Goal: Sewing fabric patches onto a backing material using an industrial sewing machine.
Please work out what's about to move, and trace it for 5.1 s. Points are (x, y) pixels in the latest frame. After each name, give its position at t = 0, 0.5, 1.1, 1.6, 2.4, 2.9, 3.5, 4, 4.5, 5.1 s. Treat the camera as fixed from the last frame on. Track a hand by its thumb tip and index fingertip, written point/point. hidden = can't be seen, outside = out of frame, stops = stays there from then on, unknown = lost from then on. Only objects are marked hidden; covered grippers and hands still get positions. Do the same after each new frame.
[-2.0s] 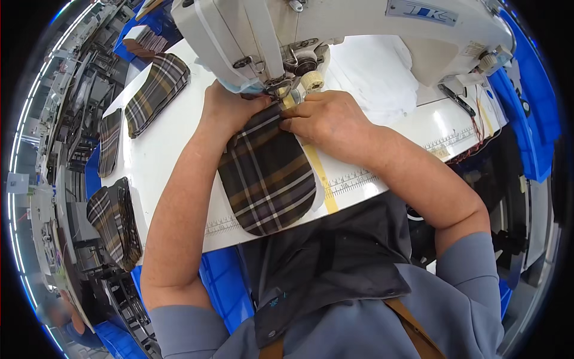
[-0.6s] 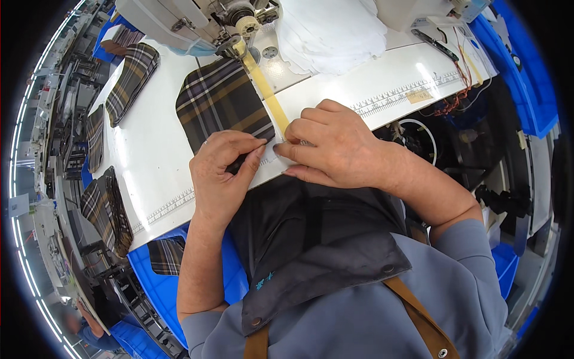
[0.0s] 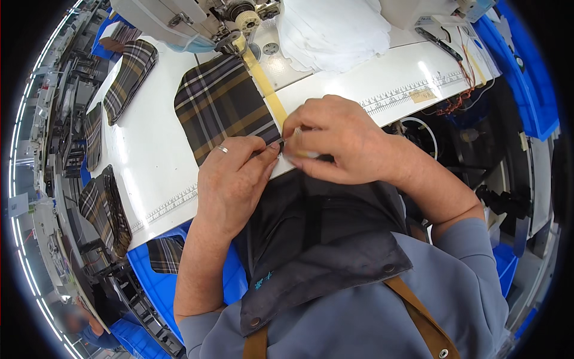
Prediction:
plaid fabric patch with white backing: (226, 110) (218, 104) (207, 79) (185, 65) (193, 102) (178, 86) (180, 90) (191, 112) (230, 130) (228, 110)
left hand: (270, 160)/(275, 150) (259, 143)/(258, 120) (252, 119)/(254, 103) (234, 79)/(238, 67) (245, 121)/(252, 105) (234, 87)/(240, 74) (230, 80)/(235, 66) (243, 80)/(238, 66) (254, 87)/(235, 63) (277, 149)/(232, 81)
right hand: (300, 167)/(298, 153) (296, 162)/(298, 152) (280, 112)/(283, 106) (262, 78)/(256, 71) (266, 86)/(259, 79) (264, 80)/(256, 70) (265, 82)/(257, 68) (263, 80)/(257, 68) (264, 80)/(256, 68) (263, 97)/(253, 69)

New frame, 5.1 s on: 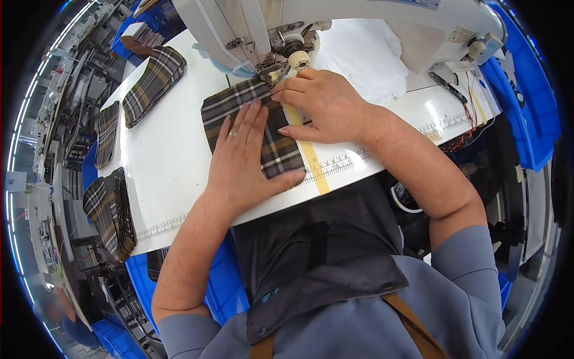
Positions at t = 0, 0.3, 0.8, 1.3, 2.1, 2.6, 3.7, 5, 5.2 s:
plaid fabric patch with white backing: (254, 135) (244, 125) (229, 91) (209, 86) (213, 120) (224, 124) (204, 112) (136, 76) (148, 74)
left hand: (295, 176)/(260, 107) (283, 168)/(272, 135) (266, 126)/(270, 115) (261, 105)/(264, 93) (265, 114)/(263, 89) (272, 145)/(273, 122) (264, 102)/(262, 86) (107, 122)/(112, 96) (127, 97)/(128, 81)
right hand: (288, 127)/(281, 98) (287, 132)/(278, 97) (285, 129)/(282, 100) (283, 125)/(283, 98) (285, 123)/(283, 98) (287, 123)/(282, 101) (287, 118)/(284, 97) (291, 127)/(283, 103) (328, 92)/(330, 77)

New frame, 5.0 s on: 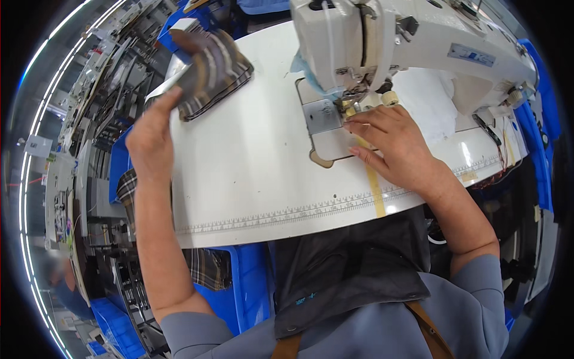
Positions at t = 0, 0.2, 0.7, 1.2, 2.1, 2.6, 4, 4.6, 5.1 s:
white backing piece: hidden hidden (404, 102) (424, 109) (307, 201) (311, 200) (314, 201) (309, 202) (319, 195)
plaid fabric patch: hidden hidden hidden hidden (139, 213) (137, 200) (138, 201) (187, 202) (294, 213)
plaid fabric patch: hidden hidden hidden hidden hidden hidden hidden (188, 201) (292, 215)
left hand: (163, 114)/(174, 88) (181, 92)/(184, 76) (282, 172)/(285, 148) (384, 140)/(384, 132) (168, 192)/(161, 181) (149, 207)/(144, 208) (146, 225)/(146, 224) (179, 209)/(180, 205) (339, 255)/(336, 247)
right hand: (354, 152)/(350, 129) (387, 123)/(391, 110) (416, 109)/(415, 106) (428, 142)/(429, 136) (329, 169)/(318, 154) (330, 169)/(321, 154) (333, 169)/(323, 154) (324, 165)/(322, 160) (309, 192)/(317, 182)

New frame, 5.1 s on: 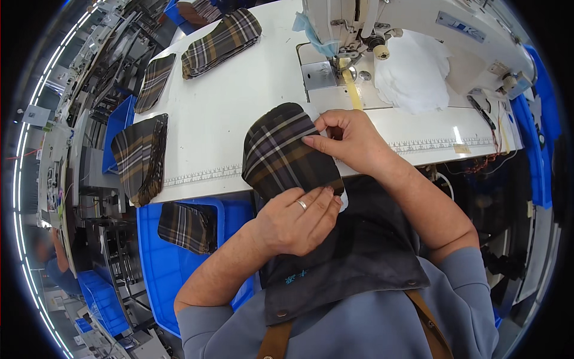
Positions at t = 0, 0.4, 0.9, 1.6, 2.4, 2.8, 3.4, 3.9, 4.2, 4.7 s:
white backing piece: (314, 148) (310, 114) (317, 106) (311, 110) (345, 166) (308, 115) (302, 113) (284, 113) hidden hidden
plaid fabric patch: (289, 154) (297, 162) (301, 158) (288, 162) (287, 158) (303, 162) (317, 157) (311, 159) (310, 161) (321, 151)
plaid fabric patch: (287, 154) (294, 162) (295, 160) (287, 161) (125, 171) (134, 157) stops
left hand: (331, 207)/(328, 197) (280, 142)/(261, 114) (278, 151)/(256, 126) (278, 154)/(267, 147) (111, 133)/(108, 130) (286, 140)/(283, 122) (296, 126)/(286, 124) (287, 123)/(271, 123) (286, 124)/(269, 124) (295, 103)/(291, 99)
right hand: (305, 143)/(313, 137) (306, 143)/(314, 138) (312, 136)/(317, 136) (327, 117)/(334, 144) (314, 121)/(329, 134) (306, 139)/(320, 139) (322, 140)/(328, 136) (317, 140)/(331, 144) (316, 143)/(329, 147) (323, 128)/(333, 127)

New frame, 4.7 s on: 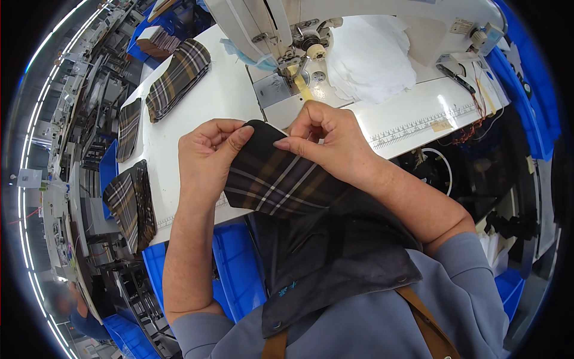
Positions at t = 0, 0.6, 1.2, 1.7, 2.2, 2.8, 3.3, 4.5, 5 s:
plaid fabric patch: (280, 175) (284, 153) (280, 147) (273, 126) (276, 126) (277, 125) (274, 124) (251, 89) (230, 84)
left hand: (249, 129)/(245, 125) (278, 94)/(268, 89) (275, 84)/(264, 68) (309, 181)/(311, 160) (302, 167)/(307, 154) (304, 173)/(310, 166) (303, 169)/(305, 161) (291, 122)/(292, 112) (282, 99)/(282, 89)
right hand: (283, 146)/(292, 143) (308, 113)/(296, 110) (310, 108)/(298, 102) (329, 161)/(326, 140) (333, 183)/(332, 170) (334, 188)/(332, 173) (326, 166)/(324, 151) (314, 115)/(311, 110) (306, 105)/(302, 95)

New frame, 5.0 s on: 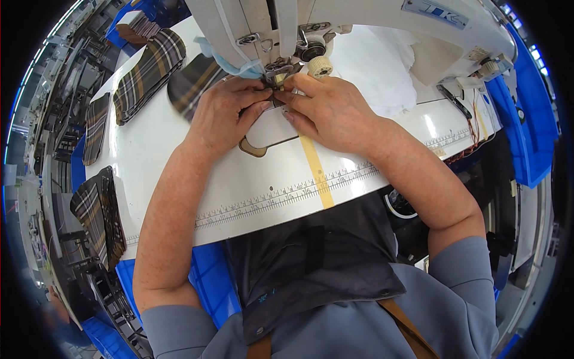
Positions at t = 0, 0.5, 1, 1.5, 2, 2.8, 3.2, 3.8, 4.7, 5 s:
plaid fabric patch: (206, 85) (223, 125) (212, 109) (205, 108) (242, 149) (238, 111) (223, 82) (208, 114) (222, 122) (208, 106)
left hand: (264, 106)/(265, 94) (270, 139)/(274, 113) (262, 124)/(275, 112) (263, 110)/(268, 92) (282, 127)/(269, 92) (280, 156)/(279, 126) (265, 115)/(271, 103) (267, 112)/(271, 96) (269, 144)/(275, 134) (261, 116)/(268, 105)
right hand: (292, 116)/(288, 104) (294, 118)/(288, 105) (296, 116)/(290, 103) (294, 116)/(292, 104) (292, 119)/(287, 103) (287, 131)/(284, 103) (287, 128)/(287, 104) (289, 120)/(292, 104) stops

